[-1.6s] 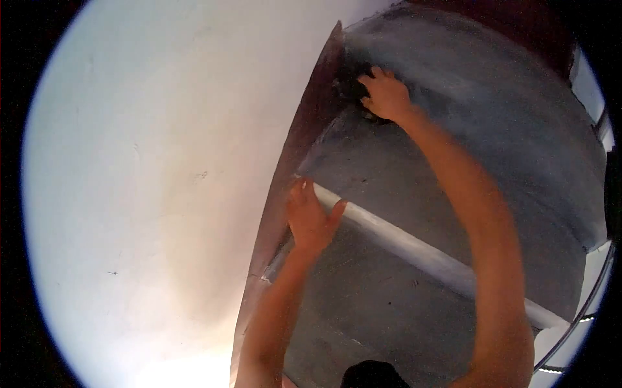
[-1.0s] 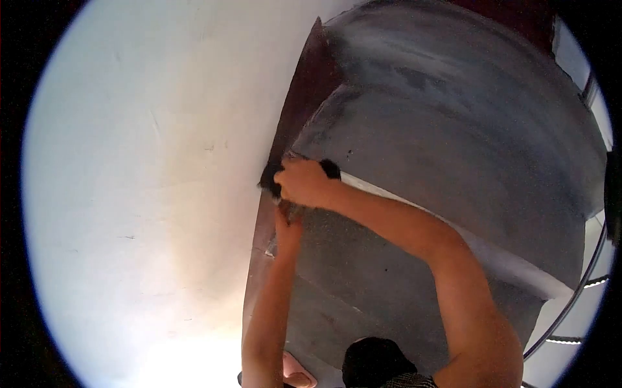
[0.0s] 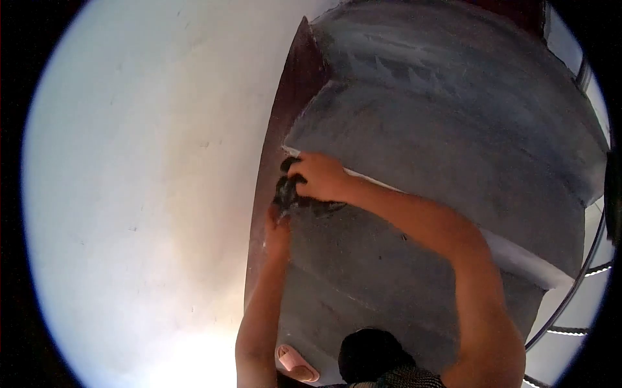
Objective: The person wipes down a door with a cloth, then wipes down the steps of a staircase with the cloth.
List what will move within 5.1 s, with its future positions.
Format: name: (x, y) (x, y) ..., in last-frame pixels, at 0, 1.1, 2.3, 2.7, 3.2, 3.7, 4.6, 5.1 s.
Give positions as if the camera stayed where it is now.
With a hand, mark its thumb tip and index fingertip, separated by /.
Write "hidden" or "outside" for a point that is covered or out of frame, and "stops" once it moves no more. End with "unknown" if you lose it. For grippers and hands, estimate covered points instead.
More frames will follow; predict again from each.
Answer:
black cleaning cloth: (294, 189) (295, 178) (353, 205) (505, 320) (423, 271) (526, 310) (368, 230) (287, 237)
left hand: (289, 218)/(273, 205) (287, 237)/(275, 223) (309, 223)/(304, 208) (418, 276)/(429, 267) (417, 273)/(423, 261) (419, 301)/(427, 288) (287, 269)/(283, 262) (274, 264)/(277, 260)
right hand: (301, 185)/(294, 172) (305, 176)/(298, 162) (354, 218)/(358, 203) (507, 324)/(515, 320) (421, 291)/(428, 281) (527, 304)/(535, 302) (368, 241)/(373, 228) (297, 229)/(293, 217)

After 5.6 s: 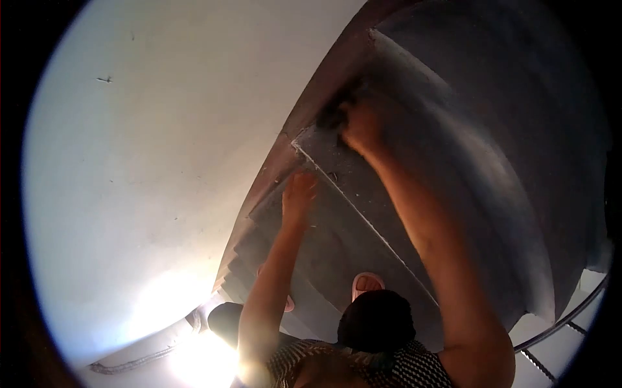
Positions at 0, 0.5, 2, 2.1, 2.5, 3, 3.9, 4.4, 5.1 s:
black cleaning cloth: (340, 112) (352, 115) (284, 217) (283, 224) (286, 197) (300, 208) (336, 207) (337, 204) (260, 227)
left hand: (299, 175)/(303, 170) (283, 193)/(289, 188) (276, 231)/(263, 217) (285, 235)/(263, 211) (311, 219)/(292, 194) (290, 210)/(289, 191) (244, 262)/(245, 258) (242, 259)/(245, 256) (225, 272)/(225, 269)
right hand: (342, 124)/(342, 108) (356, 115)/(353, 100) (283, 203)/(268, 194) (280, 206)/(265, 200) (275, 200)/(250, 182) (308, 236)/(305, 195) (338, 216)/(334, 185) (340, 215)/(339, 188) (274, 250)/(259, 223)

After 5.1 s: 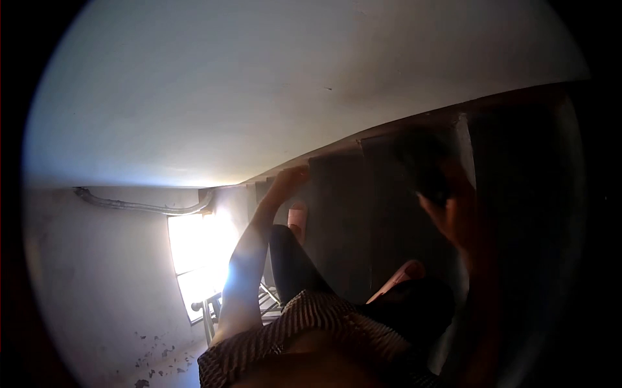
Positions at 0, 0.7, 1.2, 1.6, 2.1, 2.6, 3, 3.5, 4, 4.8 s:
black cleaning cloth: (426, 167) (406, 168) (588, 158) (515, 136) (512, 112) (566, 126) (531, 162) hidden (520, 108) (501, 156)
left hand: (308, 177)/(307, 174) (336, 196)/(336, 193) (420, 196)/(422, 192) (425, 205)/(424, 203) (427, 201)/(426, 199) (438, 199)/(435, 197) (460, 190)/(457, 177) (481, 197)/(497, 148) (472, 197)/(482, 160) (419, 216)/(419, 191)
right hand: (420, 197)/(429, 163) (412, 177)/(410, 161) (575, 166)/(592, 162) (512, 144)/(518, 129) (506, 122)/(516, 114) (554, 129)/(561, 124) (532, 167)/(540, 151) unknown

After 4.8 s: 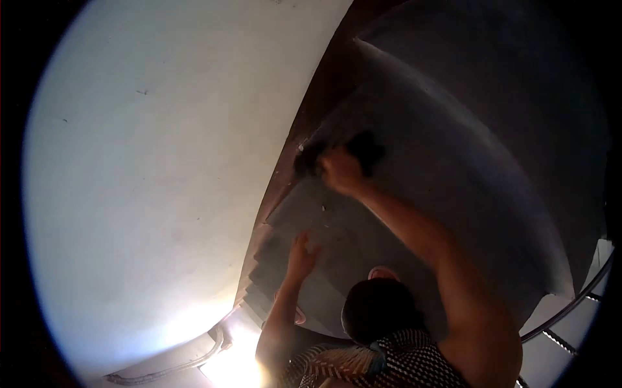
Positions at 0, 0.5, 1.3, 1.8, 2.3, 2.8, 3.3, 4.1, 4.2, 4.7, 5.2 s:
black cleaning cloth: (338, 156) (377, 98) (344, 134) (450, 180) (330, 211) (442, 208) (436, 248) (422, 305) (441, 332) (433, 332) (405, 310)
left hand: (321, 247)/(309, 231) (327, 214)/(318, 201) (313, 222)/(309, 213) (314, 211)/(312, 202) (306, 198)/(305, 189) (382, 172)/(380, 158) (383, 163)/(380, 153) (373, 142)/(370, 128) (372, 135)/(368, 122) (379, 171)/(388, 156) (343, 309)/(353, 305)
right hand: (327, 169)/(324, 158) (367, 114)/(367, 102) (345, 150)/(341, 137) (447, 193)/(456, 176) (345, 231)/(344, 208) (434, 221)/(449, 209) (437, 219)/(451, 206) (411, 312)/(425, 310) (433, 334)/(444, 335) (425, 335)/(433, 336) (401, 317)/(413, 315)

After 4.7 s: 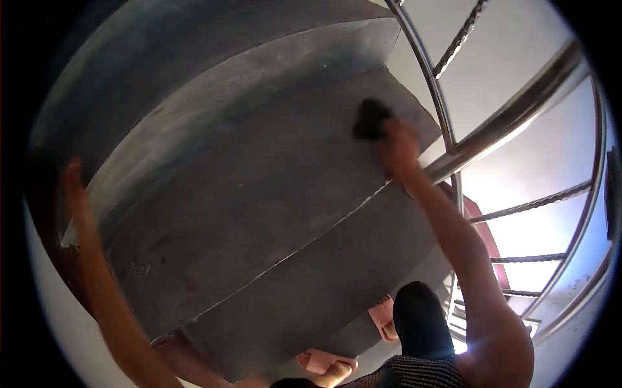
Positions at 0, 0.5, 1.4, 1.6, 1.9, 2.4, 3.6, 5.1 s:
black cleaning cloth: (374, 124) (284, 157) (162, 249) (151, 279) (200, 183) (129, 257) (77, 261) (143, 220)
left hand: (76, 171)/(80, 161) (257, 293)/(232, 270) (220, 329)/(183, 319) (184, 347)/(156, 343) (169, 339)/(149, 341) (154, 322)/(132, 325) (153, 325)/(131, 321) (150, 326)/(129, 327)
right hand: (382, 139)/(382, 125) (303, 168)/(300, 142) (170, 256)/(164, 244) (156, 280)/(149, 260) (194, 185)/(192, 161) (133, 257)/(120, 241) (75, 259)/(61, 244) (145, 223)/(129, 214)

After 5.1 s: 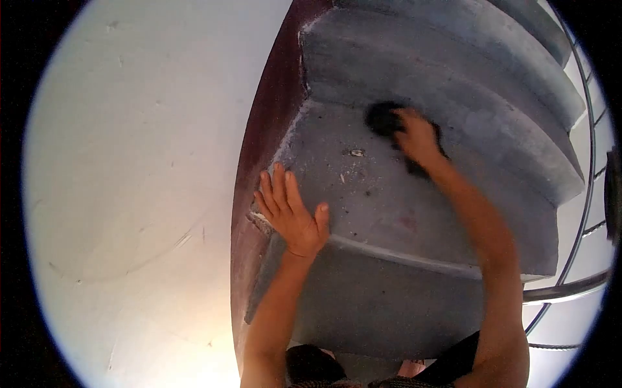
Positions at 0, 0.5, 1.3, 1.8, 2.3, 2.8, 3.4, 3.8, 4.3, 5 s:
black cleaning cloth: (397, 130) (323, 131) (334, 155) (302, 210) (294, 267) (354, 272) (399, 201) (393, 108) (405, 129) (338, 248)
left hand: (323, 201)/(289, 171) (322, 201)/(287, 171) (283, 255)/(246, 232) (255, 257)/(256, 233) (241, 278)/(252, 256) (282, 269)/(291, 243) (330, 251)/(321, 221) (324, 203)/(308, 181) (329, 202)/(310, 179) (277, 223)/(262, 186)
right hand: (395, 134)/(391, 111) (328, 134)/(321, 113) (344, 157)/(337, 134) (321, 224)/(308, 200) (309, 286)/(296, 274) (368, 255)/(360, 226) (396, 212)/(411, 172) (416, 141)/(405, 108) (417, 136)/(414, 109) (344, 261)/(341, 228)

